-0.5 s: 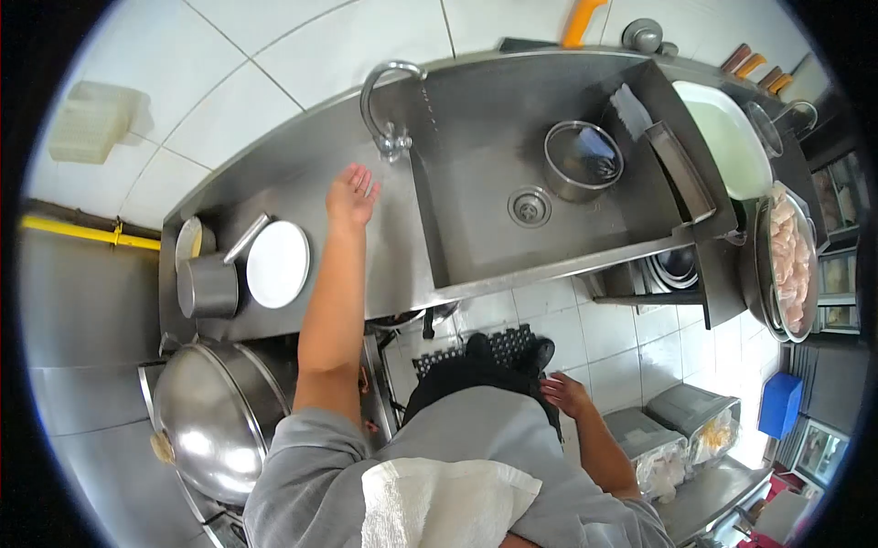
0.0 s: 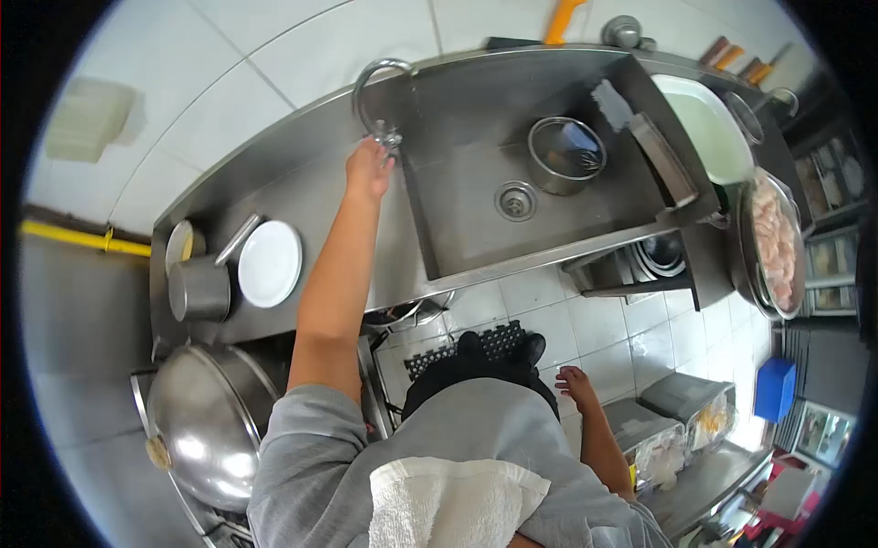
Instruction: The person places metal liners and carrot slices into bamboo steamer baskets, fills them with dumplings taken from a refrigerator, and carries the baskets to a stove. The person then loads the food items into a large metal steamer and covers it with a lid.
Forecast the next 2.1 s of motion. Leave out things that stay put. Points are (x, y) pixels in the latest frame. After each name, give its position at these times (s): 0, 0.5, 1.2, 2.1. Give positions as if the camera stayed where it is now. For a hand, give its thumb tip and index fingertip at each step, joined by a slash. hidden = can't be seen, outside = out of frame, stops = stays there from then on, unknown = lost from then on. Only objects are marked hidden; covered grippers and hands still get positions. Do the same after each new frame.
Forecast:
small steel bowl: (661, 251) (666, 252) (670, 253) (759, 350)
left hand: (370, 136)/(372, 134) (392, 123)/(387, 121) (629, 328)/(610, 333) (718, 338)/(710, 339)
right hand: (564, 367)/(560, 368) (592, 402)/(591, 398) (656, 261)/(653, 257) (735, 343)/(731, 343)

